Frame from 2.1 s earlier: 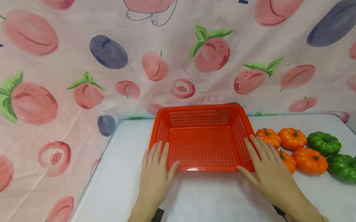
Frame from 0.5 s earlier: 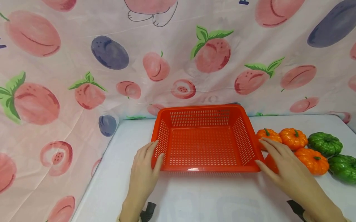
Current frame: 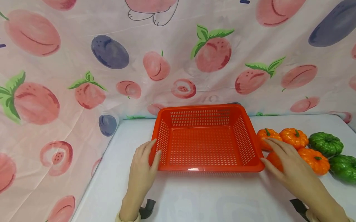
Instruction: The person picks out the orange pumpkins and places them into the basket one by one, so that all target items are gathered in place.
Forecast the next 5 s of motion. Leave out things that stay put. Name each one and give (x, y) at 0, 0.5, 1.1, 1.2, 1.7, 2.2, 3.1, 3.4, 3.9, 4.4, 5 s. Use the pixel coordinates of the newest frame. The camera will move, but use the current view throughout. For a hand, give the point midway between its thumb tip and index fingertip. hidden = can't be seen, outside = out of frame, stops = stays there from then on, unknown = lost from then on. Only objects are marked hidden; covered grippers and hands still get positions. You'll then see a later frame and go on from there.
small orange pumpkin: (276, 162) (276, 162) (276, 162) (276, 162) (276, 162) (276, 162) (276, 162) (278, 162) (276, 162) (278, 161) (281, 156)
right hand: (262, 150) (267, 149) (271, 149) (271, 149) (274, 150) (275, 153) (275, 158) (273, 159) (274, 159) (274, 159) (275, 154)

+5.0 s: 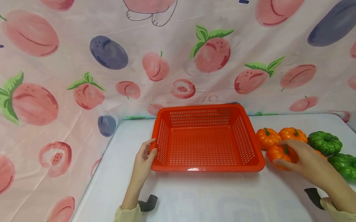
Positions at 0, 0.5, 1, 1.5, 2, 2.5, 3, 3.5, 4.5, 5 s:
small orange pumpkin: (281, 156) (280, 153) (280, 152) (279, 149) (277, 146) (272, 141) (264, 138) (254, 136) (239, 131) (230, 131)
right hand: (275, 154) (273, 152) (273, 150) (272, 148) (272, 144) (265, 140) (257, 137) (245, 136) (233, 133) (225, 132)

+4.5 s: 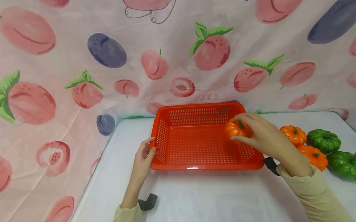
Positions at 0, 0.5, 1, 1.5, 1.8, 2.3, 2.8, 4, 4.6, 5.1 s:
small orange pumpkin: (239, 129) (230, 129) (225, 128) (220, 128) (217, 128) (213, 128) (210, 128) (205, 126) stops
right hand: (233, 131) (224, 130) (220, 129) (216, 129) (212, 129) (209, 128) (206, 127) (201, 125) stops

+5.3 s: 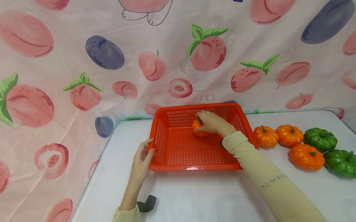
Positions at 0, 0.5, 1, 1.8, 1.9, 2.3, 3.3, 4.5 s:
right hand: (196, 123) (195, 124) (195, 125) (196, 124) (196, 124) (198, 123) (210, 120) (232, 122)

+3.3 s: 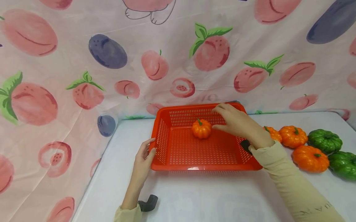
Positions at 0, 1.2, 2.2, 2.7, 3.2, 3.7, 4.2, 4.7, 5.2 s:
right hand: (213, 120) (235, 122) (247, 127) (251, 128) (255, 127) (258, 127) (260, 129) (262, 130) (263, 133)

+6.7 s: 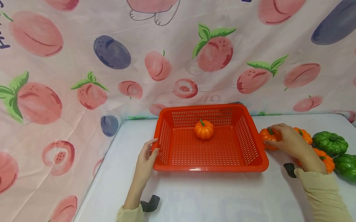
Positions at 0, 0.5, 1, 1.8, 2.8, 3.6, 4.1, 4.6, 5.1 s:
small orange pumpkin: (270, 138) (271, 138) (269, 136) (270, 129) (268, 120) (253, 117) (242, 118) (233, 119) (227, 120)
right hand: (266, 135) (266, 135) (265, 133) (266, 127) (266, 119) (250, 117) (239, 117) (230, 118) (224, 119)

